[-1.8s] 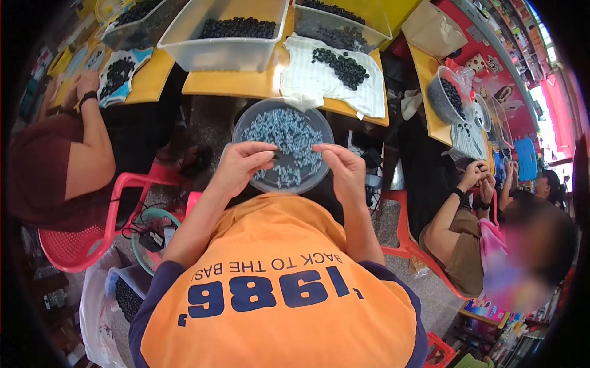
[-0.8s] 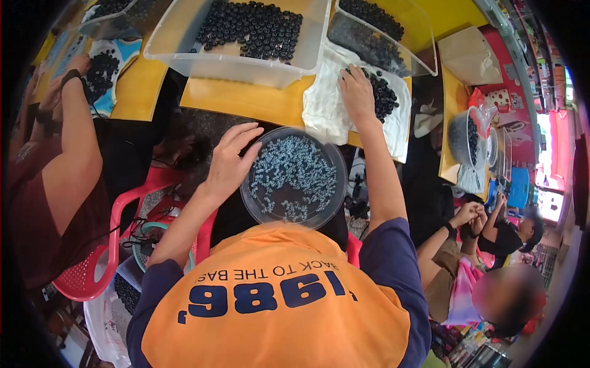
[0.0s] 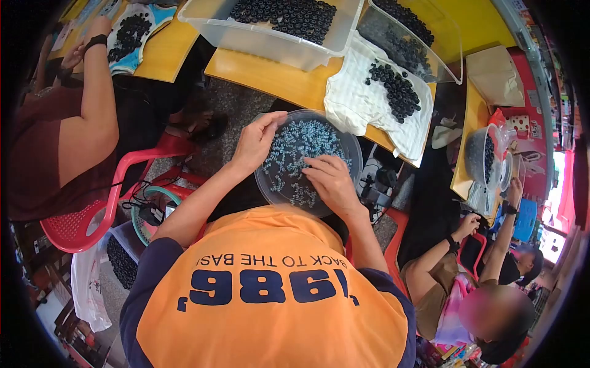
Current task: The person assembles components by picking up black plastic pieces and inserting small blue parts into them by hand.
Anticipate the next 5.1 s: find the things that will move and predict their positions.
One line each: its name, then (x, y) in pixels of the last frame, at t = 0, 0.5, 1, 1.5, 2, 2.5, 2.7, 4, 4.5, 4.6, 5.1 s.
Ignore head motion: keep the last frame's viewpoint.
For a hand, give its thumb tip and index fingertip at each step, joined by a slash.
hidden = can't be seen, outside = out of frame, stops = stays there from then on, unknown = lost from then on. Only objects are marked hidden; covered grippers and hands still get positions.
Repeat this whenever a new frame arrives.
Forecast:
black plastic piece: hidden hidden hidden (397, 95) (385, 107) (311, 135) (294, 139) (279, 152) (284, 159) stops
left hand: (275, 122)/(284, 114) (264, 132)/(266, 125) (303, 144)/(305, 137) (309, 158)/(310, 152) (314, 148)/(316, 144) (301, 136)/(306, 128) (285, 139)/(291, 129) (268, 154)/(275, 146) (274, 161)/(281, 153) stops
right hand: (313, 178)/(309, 171) (312, 151)/(313, 148) (381, 123)/(385, 121) (396, 99)/(400, 96) (381, 114)/(387, 106) (316, 147)/(317, 136) (303, 149)/(299, 141) (297, 166)/(298, 159) (289, 169)/(290, 160) (289, 172)/(292, 163) (291, 178)/(294, 166)

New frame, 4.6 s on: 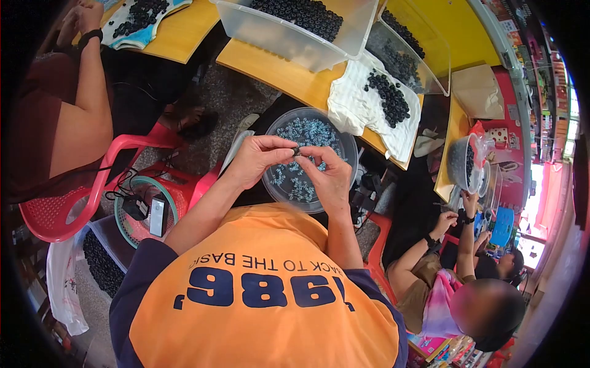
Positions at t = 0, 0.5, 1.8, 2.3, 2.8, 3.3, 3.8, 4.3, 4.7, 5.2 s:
black plastic piece: (296, 151) (297, 151) (277, 133) (277, 135) (297, 153) (301, 161) (289, 154) (289, 158) (292, 154) (292, 149)
small black plastic cap: hidden hidden hidden hidden hidden hidden hidden (367, 96) (359, 110) (311, 148)
left hand: (288, 152)/(293, 145) (285, 149)/(295, 145) (268, 133)/(276, 126) (268, 134)/(276, 128) (288, 152)/(296, 147) (293, 158)/(301, 156) (281, 150)/(291, 145) (280, 155)/(288, 150) (282, 153)/(291, 146) (281, 148)/(288, 141)
right hand: (300, 161)/(304, 152) (303, 166)/(309, 154) (315, 170)/(317, 166) (306, 174)/(304, 170) (310, 165)/(312, 157) (303, 164)/(309, 148) (373, 94)/(374, 93) (366, 98)/(369, 93) (362, 113)/(363, 106) (312, 154)/(315, 143)

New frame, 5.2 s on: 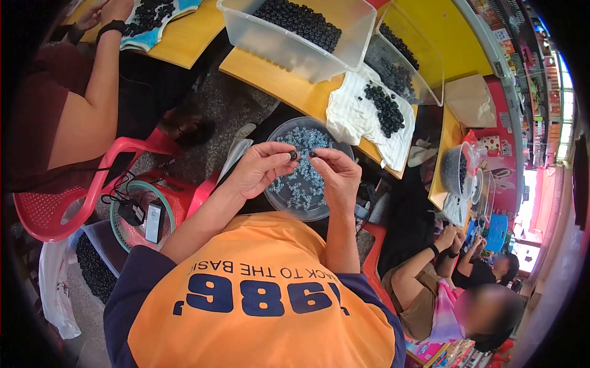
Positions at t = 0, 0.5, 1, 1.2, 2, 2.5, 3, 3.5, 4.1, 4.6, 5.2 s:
black plastic piece: (293, 155) (296, 158) (296, 158) (296, 159) (296, 160) (301, 168) (306, 175) (336, 98) hidden hidden hidden
small black plastic cap: (313, 155) (300, 159) hidden hidden hidden hidden hidden hidden hidden hidden hidden
black plastic piece: hidden hidden hidden hidden hidden hidden hidden hidden hidden (358, 130) (267, 112)
left hand: (283, 155)/(290, 148) (286, 157)/(291, 150) (291, 166)/(299, 158) (293, 169)/(299, 154) (289, 158)/(294, 153) (292, 167)/(298, 154) (298, 172)/(303, 158) (331, 97)/(333, 89) (352, 111)/(357, 105) (353, 131)/(354, 125) (259, 112)/(268, 106)
right hand: (313, 161)/(317, 151) (302, 168)/(305, 159) (295, 179)/(301, 161) (294, 188)/(295, 165) (298, 169)/(303, 162) (298, 180)/(300, 162) (303, 182)/(307, 166) (378, 131)/(374, 128) (382, 110)/(388, 107) (360, 137)/(368, 127) (331, 162)/(333, 158)

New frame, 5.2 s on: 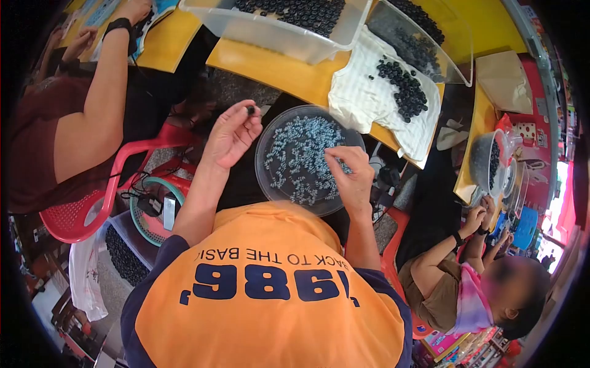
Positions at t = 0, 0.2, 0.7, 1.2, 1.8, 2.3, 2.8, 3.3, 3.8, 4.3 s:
black plastic piece: (250, 109) (242, 113) (250, 122) (250, 121) (253, 123) (261, 128) (306, 149) (302, 145) (300, 141) (330, 134)
small black plastic cap: hidden hidden hidden hidden hidden hidden hidden hidden (372, 79) (338, 138)
left hand: (240, 111)/(250, 102) (232, 114)/(241, 106) (240, 122)/(251, 114) (240, 122)/(250, 114) (241, 123)/(252, 115) (250, 129)/(259, 122) (296, 148)/(303, 141) (293, 144)/(300, 137) (289, 139)/(298, 132) (318, 132)/(325, 123)
right hand: (328, 159)/(330, 154) (303, 166)/(304, 162) (283, 168)/(280, 160) (286, 165)/(284, 160) (295, 166)/(294, 160) (291, 164)/(292, 156) (314, 155)/(317, 147) (366, 116)/(366, 106) (374, 85)/(376, 80) (345, 144)/(348, 133)

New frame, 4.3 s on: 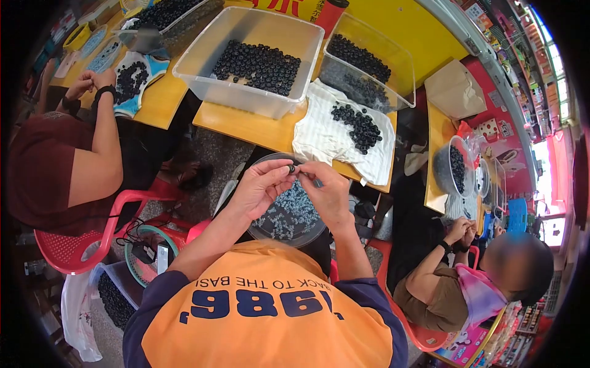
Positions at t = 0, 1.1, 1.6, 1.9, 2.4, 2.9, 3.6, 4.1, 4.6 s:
black plastic piece: (291, 168) (292, 182) hidden hidden hidden hidden hidden hidden hidden
small black plastic cap: (298, 170) (295, 183) hidden hidden hidden hidden hidden hidden hidden
black plastic piece: hidden hidden hidden hidden hidden hidden (336, 129) (290, 179) (255, 175)
left hand: (282, 168)/(287, 161) (283, 180)/(289, 174) (286, 185)/(292, 174) (291, 195)/(300, 176) (302, 168)/(307, 154) (297, 121)/(301, 109) (289, 168)/(292, 164) (282, 176)/(288, 171) (246, 176)/(252, 167)
right hand: (304, 174)/(305, 165) (298, 189)/(300, 180) (295, 197)/(295, 180) (294, 208)/(291, 192) (311, 189)/(312, 171) (354, 136)/(356, 131) (336, 137)/(340, 129) (298, 185)/(298, 173) (297, 211)/(292, 206)

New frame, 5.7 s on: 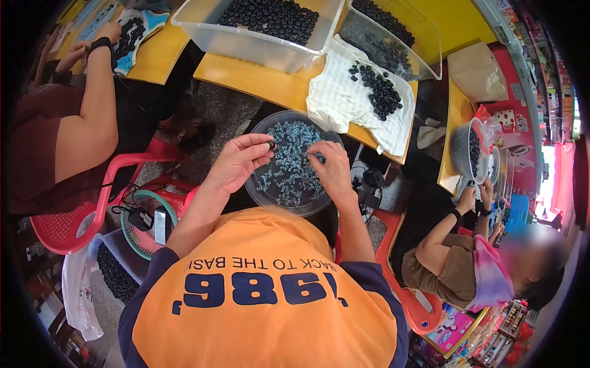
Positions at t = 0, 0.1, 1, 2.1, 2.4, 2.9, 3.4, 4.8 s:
black plastic piece: (271, 145) (273, 146) (270, 149) (298, 153) (295, 148) (293, 152) (299, 144) (306, 152)
left hand: (263, 146)/(268, 138) (265, 146)/(271, 139) (263, 150)/(269, 142) (290, 153)/(295, 148) (286, 147)/(291, 142) (283, 152)/(288, 146) (288, 140)/(294, 135) (295, 150)/(302, 142)
right hand: (312, 156)/(312, 152) (315, 158)/(316, 153) (305, 169)/(304, 165) (305, 160)/(308, 151) (307, 156)/(302, 143) (357, 82)/(360, 76) (336, 131)/(337, 118) (308, 163)/(312, 152)

